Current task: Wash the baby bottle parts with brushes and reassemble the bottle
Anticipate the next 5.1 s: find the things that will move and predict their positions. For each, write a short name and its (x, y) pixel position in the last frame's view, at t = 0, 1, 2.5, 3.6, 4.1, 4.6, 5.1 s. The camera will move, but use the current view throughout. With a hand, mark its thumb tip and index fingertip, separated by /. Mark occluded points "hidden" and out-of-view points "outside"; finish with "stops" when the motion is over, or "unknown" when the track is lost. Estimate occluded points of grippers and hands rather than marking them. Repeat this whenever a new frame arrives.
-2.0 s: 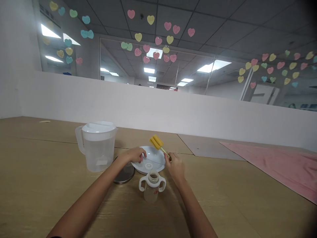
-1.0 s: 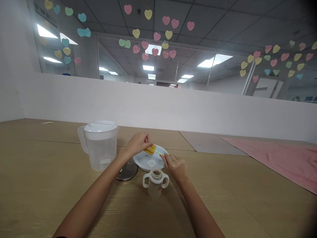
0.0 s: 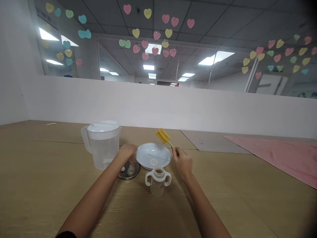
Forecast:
yellow sponge brush with green handle: (168, 141) (168, 142) (167, 143) (152, 126) (160, 134) (164, 137) (165, 139)
baby bottle with white handles: (158, 180) (158, 180) (158, 180) (135, 127) (147, 135) (147, 137) (148, 139)
white screw collar ring: (154, 161) (151, 140) (130, 170) stops
left hand: (132, 165)/(136, 158) (151, 142)/(150, 144) (140, 168)/(139, 160) (144, 134)/(140, 124) (149, 136)/(153, 131) (144, 138)/(149, 133) (145, 141)/(151, 135)
right hand: (173, 149)/(175, 151) (173, 149)/(174, 152) (172, 150)/(172, 152) (166, 128)/(164, 130) (163, 135)/(163, 138) (173, 138)/(173, 141) (175, 138)/(179, 145)

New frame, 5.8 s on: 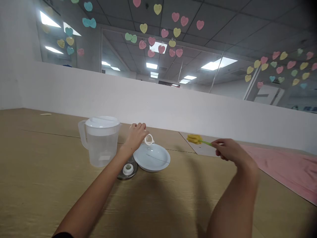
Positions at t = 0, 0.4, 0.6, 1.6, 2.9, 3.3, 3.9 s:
yellow sponge brush with green handle: (175, 149) (177, 152) (176, 157) hidden (176, 162) stops
baby bottle with white handles: (147, 139) (150, 140) (153, 142) (156, 184) stops
straw with disc and white weight: (123, 162) (123, 162) (123, 162) hidden hidden hidden (155, 132)
thin wire straw brush: (157, 158) (157, 158) (157, 158) hidden (176, 124) (173, 130) (199, 147)
left hand: (143, 135)/(147, 135) (155, 143)/(152, 127) (158, 143)/(156, 129) (161, 190)/(168, 173) unknown

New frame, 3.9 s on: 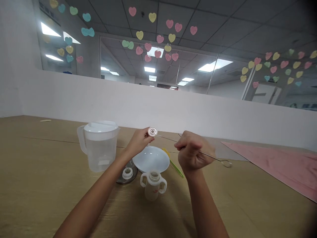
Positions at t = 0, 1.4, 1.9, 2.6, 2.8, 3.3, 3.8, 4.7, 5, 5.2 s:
straw with disc and white weight: (152, 134) (158, 139) (158, 137) (162, 135) (156, 140) (162, 139) (157, 151) (148, 144) (157, 144) (156, 154)
thin wire straw brush: (191, 148) (166, 136) (152, 131) (174, 131) (178, 131) hidden (206, 128) (164, 153) (148, 161) (148, 161)
left hand: (153, 137)/(152, 138) (160, 138)/(161, 143) (158, 138)/(160, 144) (164, 137)/(164, 139) (162, 136)/(163, 136) (163, 141)/(162, 143) (153, 149)/(152, 153) (150, 143)/(149, 147) (156, 140)/(157, 145) (158, 146)/(160, 151)
right hand: (198, 144)/(177, 150) (169, 130)/(162, 139) (168, 124)/(165, 135) (171, 124)/(168, 129) (167, 126)/(167, 133) (187, 121)/(187, 134) (238, 118)/(228, 132) (170, 140)/(169, 145) (163, 134)/(161, 139) (157, 139)/(153, 142)

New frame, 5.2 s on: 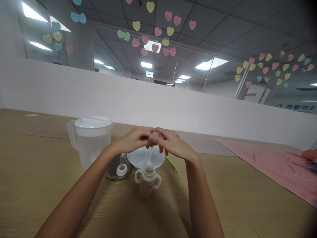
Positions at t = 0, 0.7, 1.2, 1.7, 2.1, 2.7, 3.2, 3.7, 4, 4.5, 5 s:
white screw collar ring: (122, 170) (122, 170) (122, 170) (149, 139) (150, 131) (152, 134) (149, 168) stops
clear silicone nipple: (122, 167) (122, 167) (122, 167) (135, 149) (149, 130) (152, 132) (150, 165) (148, 163) stops
straw with disc and white weight: (151, 151) (148, 175) (148, 175) (148, 175) (148, 175) (148, 175) hidden hidden hidden hidden hidden
left hand: (153, 142)/(155, 147) (140, 160)/(140, 158) (124, 169)/(126, 164) (145, 135)/(148, 136) (146, 125)/(148, 127) (150, 133)/(154, 130) (148, 181)/(149, 161) (148, 178)/(145, 160) (146, 178)/(144, 162) (149, 180)/(147, 162) (149, 182)/(143, 161)
right hand: (152, 135)/(148, 138) (146, 157)/(153, 157) (148, 154)/(151, 152) (141, 145)/(142, 134) (144, 134)/(145, 128) (146, 135)/(149, 132) (142, 173)/(146, 161) (151, 169)/(151, 165) (144, 186)/(142, 182) (150, 169)/(148, 160) (145, 172)/(146, 159)

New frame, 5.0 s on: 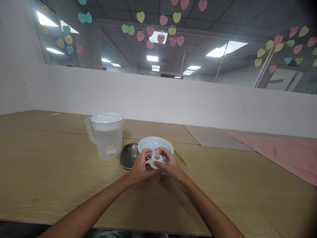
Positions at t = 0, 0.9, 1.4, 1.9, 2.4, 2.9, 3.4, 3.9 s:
white screw collar ring: (157, 159) (157, 159) (157, 159) (157, 170) (157, 160) stops
clear plastic bottle cap: (135, 152) (135, 150) (130, 144) (157, 168) (159, 155) (159, 155) (158, 156) (161, 154)
left hand: (159, 172)/(153, 153) (140, 150)/(141, 145) (134, 147)/(130, 142) (154, 176)/(153, 168) (158, 171)/(154, 147) (158, 169)/(159, 153) (160, 172)/(159, 154) (160, 174)/(159, 158)
right hand: (155, 163)/(155, 151) (151, 162)/(156, 154) (154, 162)/(158, 150) (157, 168)/(155, 159) (154, 160)/(156, 151) (154, 162)/(156, 152) (164, 158)/(159, 150) (159, 158)/(160, 149)

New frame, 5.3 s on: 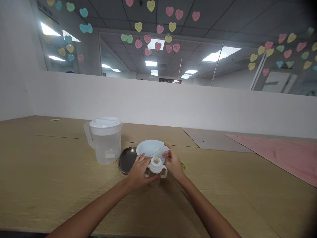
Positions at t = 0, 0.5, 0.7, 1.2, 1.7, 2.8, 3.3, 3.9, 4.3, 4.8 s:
white screw collar ring: (156, 164) (156, 164) (157, 163) (157, 163) (157, 165) (166, 151) (178, 142) (170, 149) (163, 153) (166, 147)
clear silicone nipple: (156, 160) (156, 160) (157, 159) (157, 158) (157, 160) (170, 147) (185, 142) (173, 150) (165, 153) (172, 148)
clear plastic bottle cap: (164, 155) (159, 154) (156, 154) (149, 153) stops
right hand: (168, 159)/(164, 146) (163, 154)/(161, 151) (154, 167)/(155, 158) (159, 169)/(158, 146) (158, 168)/(158, 147) (163, 156)/(163, 147) (179, 143)/(181, 139) (167, 151)/(170, 144) (161, 156)/(162, 147) (165, 151)/(168, 143)

